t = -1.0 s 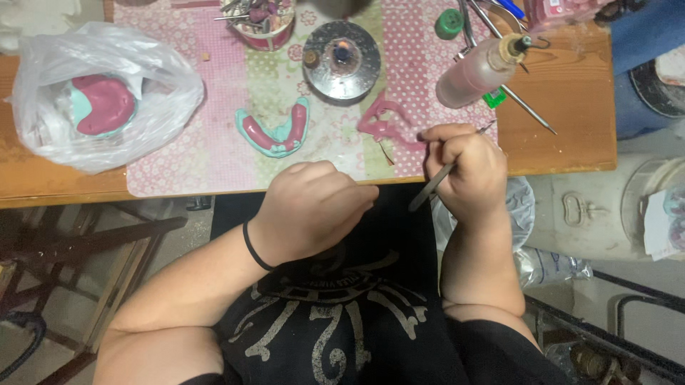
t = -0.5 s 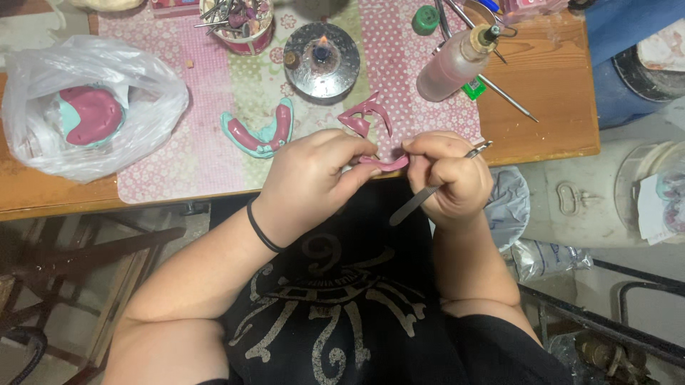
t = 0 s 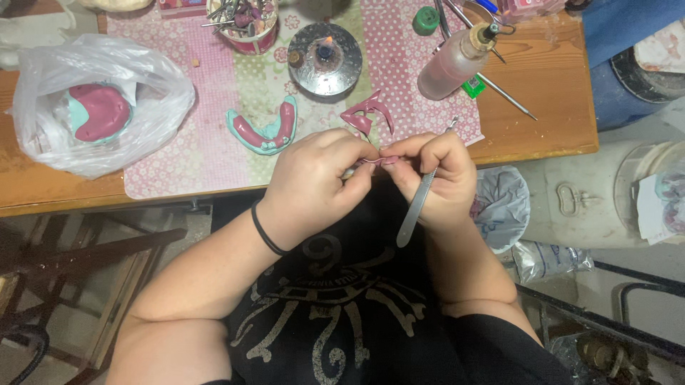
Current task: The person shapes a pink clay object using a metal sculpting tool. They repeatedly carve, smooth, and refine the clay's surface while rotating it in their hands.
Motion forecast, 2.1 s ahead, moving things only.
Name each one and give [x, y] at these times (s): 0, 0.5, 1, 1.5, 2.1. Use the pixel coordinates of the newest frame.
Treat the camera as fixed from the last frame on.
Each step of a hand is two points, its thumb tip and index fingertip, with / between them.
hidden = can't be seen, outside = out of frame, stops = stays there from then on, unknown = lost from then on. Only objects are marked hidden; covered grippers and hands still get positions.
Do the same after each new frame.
metal sculpting tool: [427, 182] [410, 189] [405, 208] [450, 189] [558, 226]
small pink clay strip: [381, 161] [378, 166] [369, 172] [384, 181] hidden
left hand: [372, 162]/[371, 161] [361, 161]/[364, 163] [357, 162]/[358, 168] [380, 183]/[384, 188] [372, 187]/[366, 185]
right hand: [385, 161]/[424, 174] [373, 163]/[408, 184] [370, 172]/[399, 198] [390, 179]/[432, 169] [583, 209]/[598, 218]

